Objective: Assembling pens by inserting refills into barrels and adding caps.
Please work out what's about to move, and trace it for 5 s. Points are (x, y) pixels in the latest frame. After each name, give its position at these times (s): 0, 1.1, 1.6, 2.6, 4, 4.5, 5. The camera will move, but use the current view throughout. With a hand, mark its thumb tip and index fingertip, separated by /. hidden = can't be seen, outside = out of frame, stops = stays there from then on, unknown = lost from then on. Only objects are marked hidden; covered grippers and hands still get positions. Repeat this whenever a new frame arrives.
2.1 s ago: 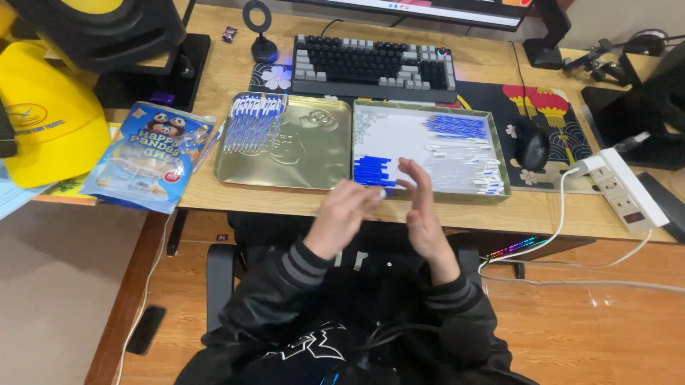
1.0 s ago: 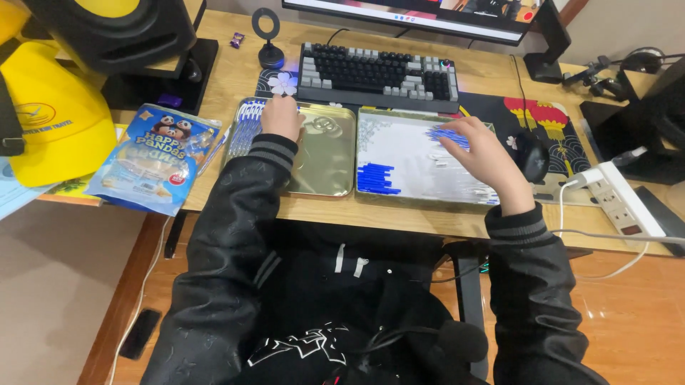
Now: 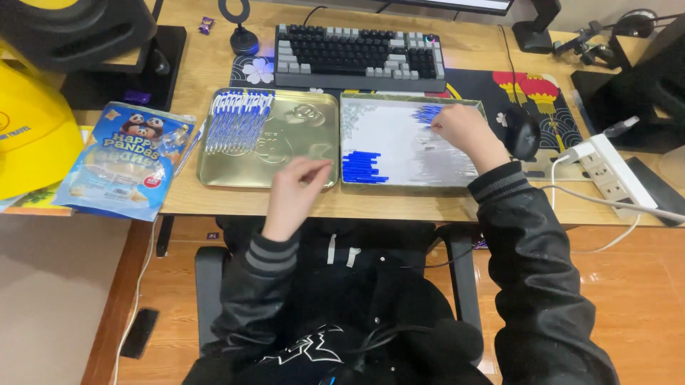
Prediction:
clear pen barrel with white clip: hidden (301, 156) (289, 186) (332, 188) (337, 171) (337, 188) (336, 190)
thin blue ink refill: hidden hidden hidden hidden (416, 99) (368, 177) (361, 176)
left hand: (328, 171)/(331, 164) (295, 169)/(293, 161) (305, 180)/(308, 180) (345, 191)/(337, 174) (344, 173)/(348, 154) (350, 184)/(352, 179) (349, 186)/(351, 177)
right hand: (434, 129)/(431, 129) (349, 152)/(349, 148) (349, 142)/(352, 135) (345, 188)/(335, 182) (423, 117)/(427, 107) (385, 180)/(376, 176) (372, 162)/(363, 153)

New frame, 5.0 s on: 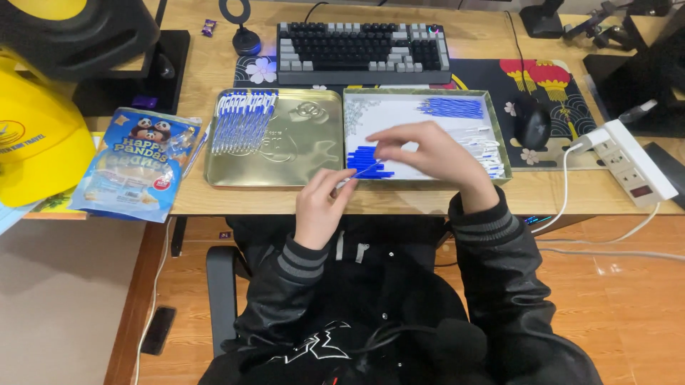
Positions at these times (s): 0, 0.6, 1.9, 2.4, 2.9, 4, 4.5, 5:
right hand: (375, 156)/(366, 148) (368, 151)/(367, 148) (357, 178)/(360, 162) (357, 172)/(360, 159) (362, 172)/(364, 161) (361, 175)/(362, 165) (364, 174)/(362, 164) (364, 173)/(367, 166)

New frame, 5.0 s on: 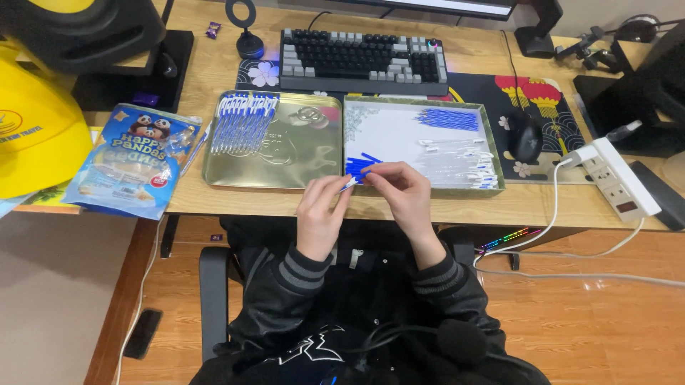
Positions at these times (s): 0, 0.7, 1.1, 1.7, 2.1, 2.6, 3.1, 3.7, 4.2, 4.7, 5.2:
clear pen barrel with white clip: (345, 187) (347, 193) (348, 176) (349, 196) (351, 198) (353, 200) (363, 212) (359, 209) (332, 149) hidden hidden
left hand: (349, 189)/(352, 175) (362, 196)/(359, 168) (352, 182)/(348, 174) (355, 201)/(347, 195) (356, 203)/(349, 196) (357, 207)/(350, 199) (371, 216)/(364, 208) (367, 213)/(355, 208) (334, 156)/(326, 158) (282, 109)/(282, 109) (279, 110)/(280, 108)
right hand: (365, 177)/(369, 170) (367, 186)/(369, 177) (403, 179)/(396, 177) (420, 213)/(406, 244) outside (515, 384)/outside (377, 202)/(369, 160) (426, 199)/(415, 161) (429, 171)/(431, 139) (423, 135)/(427, 110) (437, 135)/(435, 132)

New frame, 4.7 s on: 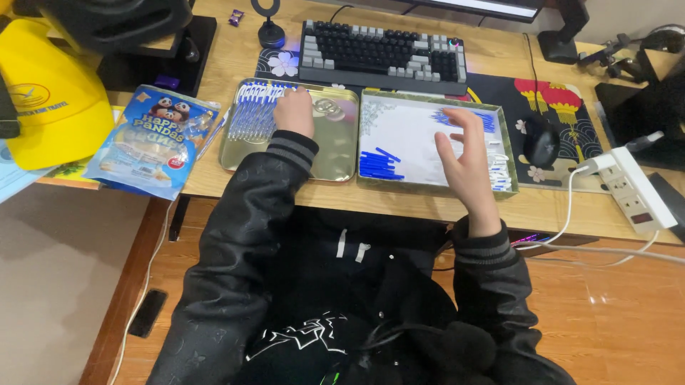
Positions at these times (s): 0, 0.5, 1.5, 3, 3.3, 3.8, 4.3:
clear pen barrel with white clip: hidden hidden (425, 117) (349, 146) (356, 160) (352, 166) (354, 171)
small blue pen plunger: hidden hidden hidden hidden (377, 151) (367, 158) (368, 164)
left hand: (298, 101)/(298, 101) (295, 102)/(296, 99) (402, 136)/(401, 128) (352, 153)/(352, 139) (368, 162)/(367, 149) (367, 167)/(363, 163) (371, 170)/(364, 168)
right hand: (438, 134)/(444, 108) (451, 135)/(449, 132) (424, 124)/(421, 114) (374, 125)/(380, 119) (380, 156)/(377, 149) (389, 160)/(383, 156) (380, 170)/(372, 165)

